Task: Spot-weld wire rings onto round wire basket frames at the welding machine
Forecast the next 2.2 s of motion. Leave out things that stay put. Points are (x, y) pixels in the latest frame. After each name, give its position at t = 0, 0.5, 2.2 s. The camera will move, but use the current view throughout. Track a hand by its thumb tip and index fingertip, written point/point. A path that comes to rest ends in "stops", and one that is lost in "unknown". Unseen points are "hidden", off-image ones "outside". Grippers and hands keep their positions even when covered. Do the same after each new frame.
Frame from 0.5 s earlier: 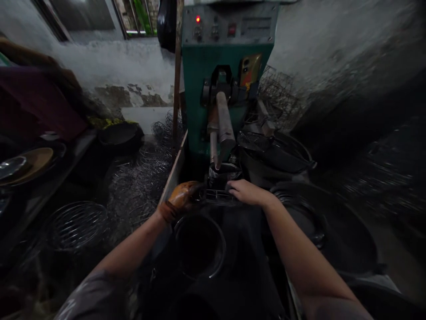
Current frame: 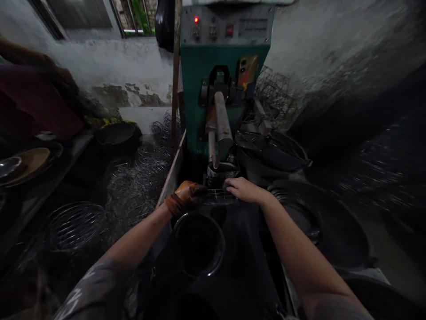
round wire basket frame: (214, 194) hidden (217, 180)
right hand: (227, 189)/(222, 191) (230, 192)/(226, 191) (227, 199)/(223, 198)

